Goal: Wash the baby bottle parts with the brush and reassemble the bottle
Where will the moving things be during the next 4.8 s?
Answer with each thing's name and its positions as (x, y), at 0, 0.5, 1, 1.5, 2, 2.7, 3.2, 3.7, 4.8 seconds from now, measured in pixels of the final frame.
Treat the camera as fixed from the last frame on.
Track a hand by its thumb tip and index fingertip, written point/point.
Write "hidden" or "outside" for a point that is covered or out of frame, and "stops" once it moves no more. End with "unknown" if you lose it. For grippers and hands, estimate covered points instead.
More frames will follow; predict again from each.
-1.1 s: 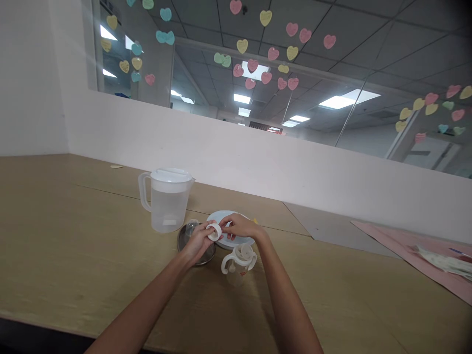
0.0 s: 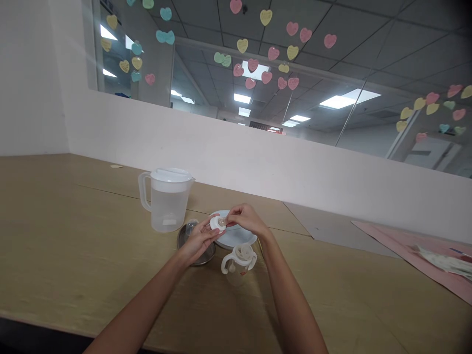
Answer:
white screw collar with nipple: (218, 223) (220, 219) (218, 225) (215, 223) (217, 225) (218, 225) (248, 236) (242, 246) (241, 249)
left hand: (219, 230)/(219, 217) (214, 222)/(220, 213) (221, 234)/(217, 219) (218, 234)/(212, 218) (219, 235)/(214, 219) (219, 231)/(218, 217) (243, 268)/(239, 238) (240, 264)/(240, 238) (240, 264)/(239, 244)
right hand: (226, 220)/(226, 223) (229, 220)/(225, 217) (223, 224)/(221, 222) (221, 221)/(219, 219) (221, 224)/(219, 221) (223, 222)/(223, 222) (252, 231)/(251, 230) (246, 245)/(247, 240) (253, 240)/(236, 243)

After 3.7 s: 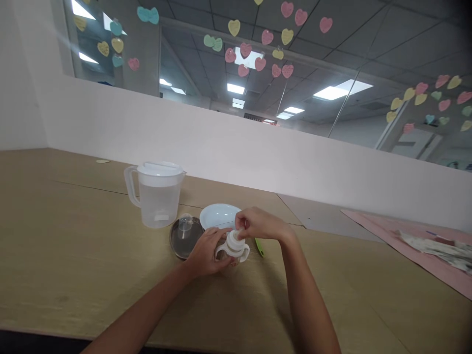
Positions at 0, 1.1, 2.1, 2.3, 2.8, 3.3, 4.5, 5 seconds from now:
left hand: (233, 258)/(234, 232) (233, 258)/(233, 238) (231, 258)/(231, 237) (230, 257)/(233, 233) (225, 256)/(229, 231) (226, 256)/(230, 231) (228, 254)/(232, 228) (188, 222)/(189, 209)
right hand: (239, 239)/(240, 233) (247, 233)/(230, 237) (232, 235)/(227, 234) (229, 241)/(231, 234) (225, 250)/(232, 236) (226, 246)/(235, 242) (231, 245)/(231, 237) (230, 246)/(231, 239)

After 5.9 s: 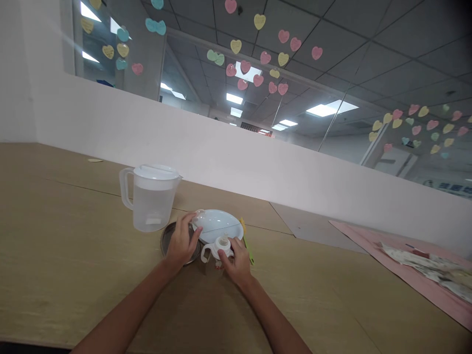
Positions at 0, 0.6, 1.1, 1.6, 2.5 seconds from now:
clear dome bottle cap: (197, 221) (215, 231) (223, 237) stops
left hand: (198, 228)/(196, 215) (209, 242)/(211, 226) (215, 247)/(220, 229) (216, 247)/(216, 225) (217, 251)/(221, 232)
right hand: (220, 251)/(222, 243) (219, 251)/(221, 245) (218, 251)/(222, 245) (222, 253)/(231, 229) (222, 252)/(232, 232)

